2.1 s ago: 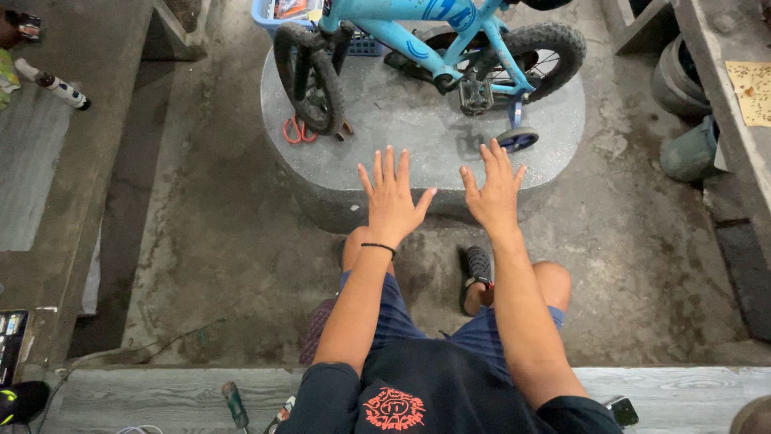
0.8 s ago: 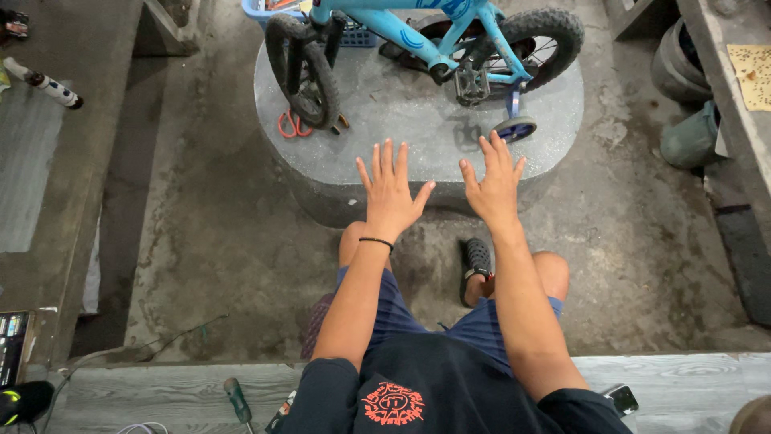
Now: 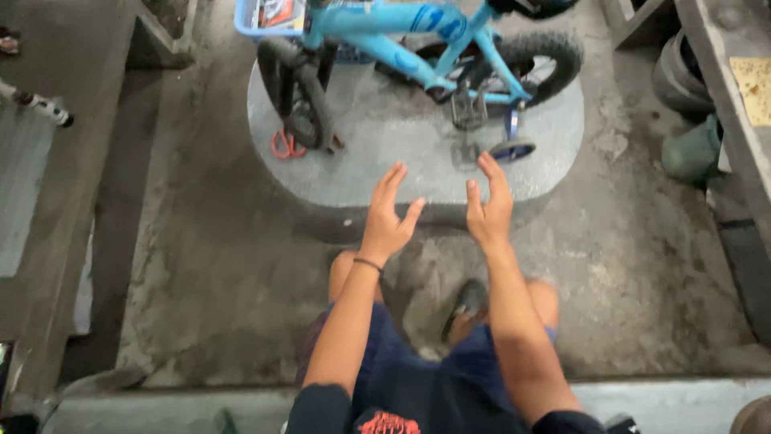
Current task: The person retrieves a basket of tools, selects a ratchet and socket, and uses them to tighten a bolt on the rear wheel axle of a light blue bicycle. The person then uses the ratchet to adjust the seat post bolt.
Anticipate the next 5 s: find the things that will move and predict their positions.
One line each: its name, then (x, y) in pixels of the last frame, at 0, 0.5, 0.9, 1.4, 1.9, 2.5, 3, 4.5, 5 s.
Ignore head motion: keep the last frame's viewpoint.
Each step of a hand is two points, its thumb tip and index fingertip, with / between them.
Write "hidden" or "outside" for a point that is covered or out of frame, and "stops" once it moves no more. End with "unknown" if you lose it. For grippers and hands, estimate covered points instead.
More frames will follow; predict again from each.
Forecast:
blue plastic tool basket: (295, 18) (295, 18) (295, 18) (295, 18) (295, 18) (295, 18) (285, 33) outside outside
left hand: (419, 201)/(403, 168) (405, 48)/(399, 20) outside outside outside outside outside outside outside
right hand: (473, 180)/(482, 160) (459, 32)/(461, 9) outside outside outside outside outside unknown

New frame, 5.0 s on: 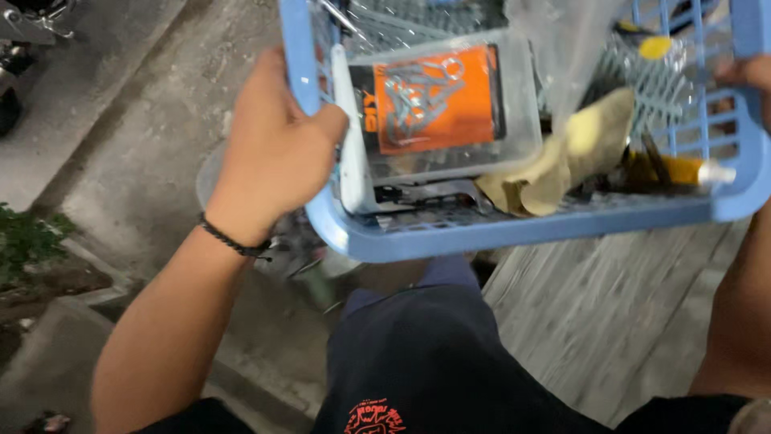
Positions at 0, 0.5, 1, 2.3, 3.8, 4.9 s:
blue plastic tool basket: (536, 90) (593, 65) (593, 53) (488, 145) (485, 132) (485, 132)
clear plastic bag: (566, 54) (566, 54) (566, 54) (566, 54) (566, 81) (560, 108)
small clear box of screws: (442, 108) (442, 108) (442, 108) (442, 108) (464, 101) (408, 84)
left hand: (326, 113)/(311, 60) (516, 48)/(498, 19) outside (445, 114)/(442, 112) (456, 116)/(458, 87) (421, 97)/(391, 80)
right hand: (714, 84)/(708, 100) outside (730, 36)/(731, 39) (531, 135)/(547, 135) (590, 116)/(590, 113) (484, 130)/(492, 115)

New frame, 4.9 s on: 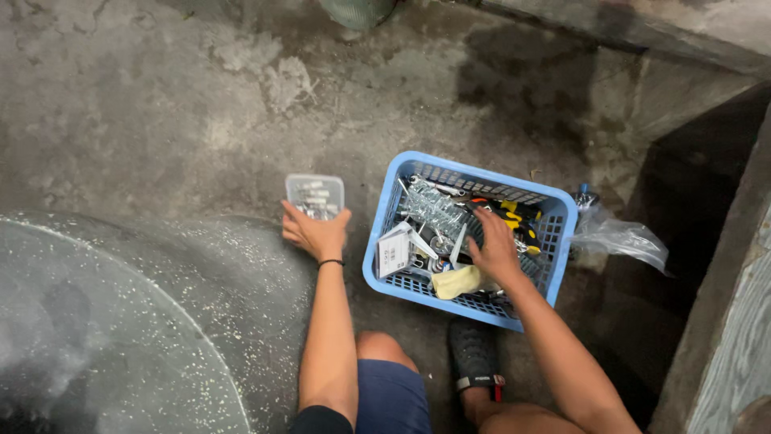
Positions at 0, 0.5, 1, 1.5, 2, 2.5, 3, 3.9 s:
small clear box of screws: (316, 199) (335, 220) (343, 222) stops
long gray plastic-wrapped pack: (448, 219) (449, 220) (538, 194) (461, 240) (443, 217) stops
bundle of wrenches: (440, 188) (440, 188) (440, 188) (440, 188) (437, 190) (434, 192) (431, 194) outside
left hand: (346, 211)/(282, 201) (363, 231)/(309, 215) (418, 211)/(413, 190) (401, 209)/(407, 190) (369, 237)/(368, 223) (359, 256)/(354, 242) (429, 211)/(413, 185) (308, 404)/(313, 385)
right hand: (471, 239)/(480, 209) (469, 245)/(479, 225) (539, 220)/(548, 197) (489, 243)/(480, 222) (445, 188)/(446, 188) (451, 178)/(454, 174) (452, 187)/(448, 178) (347, 417)/(356, 393)

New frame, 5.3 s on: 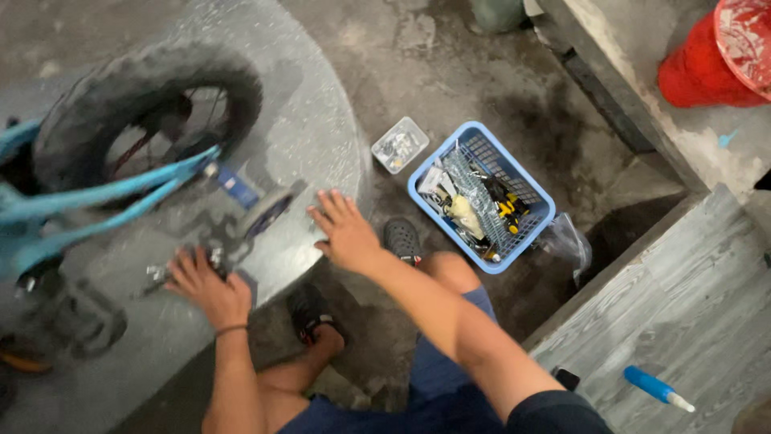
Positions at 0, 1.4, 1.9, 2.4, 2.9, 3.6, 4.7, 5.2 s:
long gray plastic-wrapped pack: (473, 195) (473, 195) (486, 197) (574, 186) (533, 193) stops
pale yellow cloth: (466, 217) (466, 217) (485, 216) (561, 200) (526, 190) (518, 186) stops
small white labeled packet: (431, 182) (431, 182) (431, 182) (439, 193) (439, 202) (438, 197) stops
left hand: (224, 276)/(198, 249) (327, 283)/(324, 275) (451, 227)/(450, 203) (428, 215)/(424, 189) (429, 217)/(422, 196) (432, 218)/(430, 194) (431, 222)/(431, 201) (433, 221)/(432, 201)
right hand: (315, 251)/(310, 210) (466, 243)/(484, 213) (482, 236)/(496, 220) (558, 226)/(581, 209) (533, 215)/(535, 206) (459, 248)/(474, 222) (462, 231)/(481, 219) (464, 223)/(479, 218)

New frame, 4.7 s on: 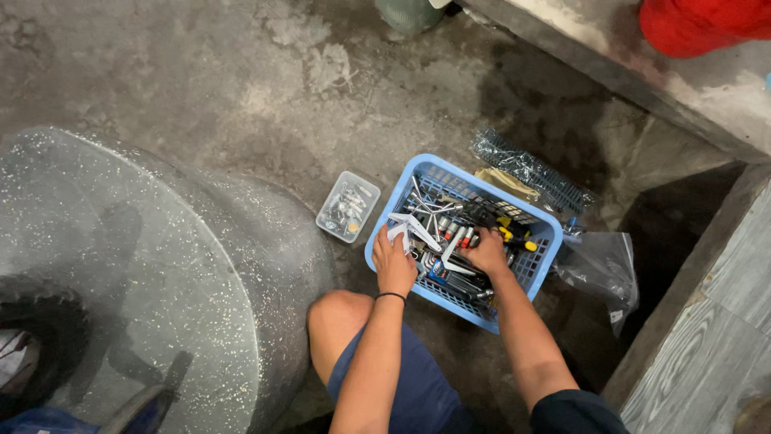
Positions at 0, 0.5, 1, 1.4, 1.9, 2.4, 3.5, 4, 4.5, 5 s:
chrome socket: hidden hidden hidden hidden (485, 220) (161, 302) (107, 329) (239, 373) (246, 389) (230, 385)
left hand: (410, 256)/(401, 232) (412, 254)/(402, 230) (412, 251)/(403, 228) (415, 260)/(409, 239) outside outside outside outside (236, 417)/(213, 403) (235, 400)/(208, 392)
right hand: (456, 249)/(476, 225) (456, 239)/(473, 224) (461, 237)/(470, 223) (458, 231)/(470, 219) (450, 220)/(460, 209) (119, 385)/(106, 359) (55, 425)/(48, 407) outside/(190, 433) (466, 215)/(461, 209) (472, 230)/(477, 216)

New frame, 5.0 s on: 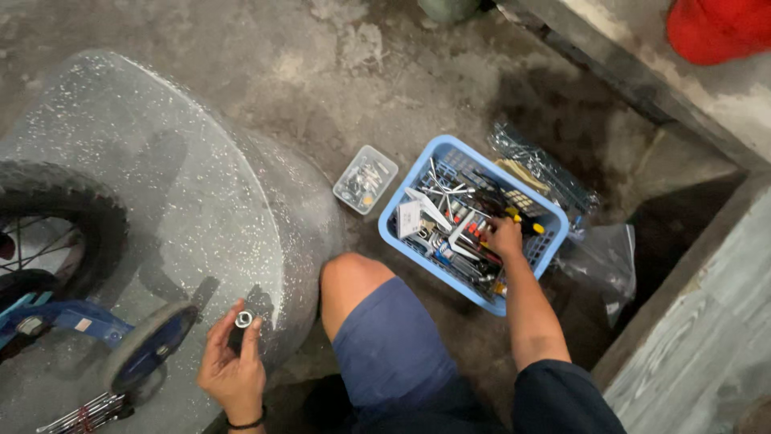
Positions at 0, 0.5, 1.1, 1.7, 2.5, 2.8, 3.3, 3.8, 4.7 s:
chrome socket: (243, 319) (249, 311) (249, 301) (270, 272) (270, 272) (270, 272) (270, 272) (270, 272) hidden
chrome socket: hidden hidden (497, 220) (321, 318) (25, 417) outside (2, 388) (7, 383) (7, 383)
left hand: (256, 324)/(235, 310) (262, 315)/(244, 301) (261, 310)/(238, 296) (301, 335)/(294, 319) (159, 413)/(149, 400) (147, 423)/(140, 409) (157, 420)/(152, 405) (168, 415)/(161, 407) (224, 376)/(219, 367)
right hand: (480, 228)/(486, 216) (481, 222)/(485, 221) (503, 212)/(508, 208) (344, 304)/(336, 284) (135, 306)/(138, 286) (106, 295)/(118, 286) (98, 281)/(117, 270) (246, 257)/(245, 238) (462, 246)/(471, 238)

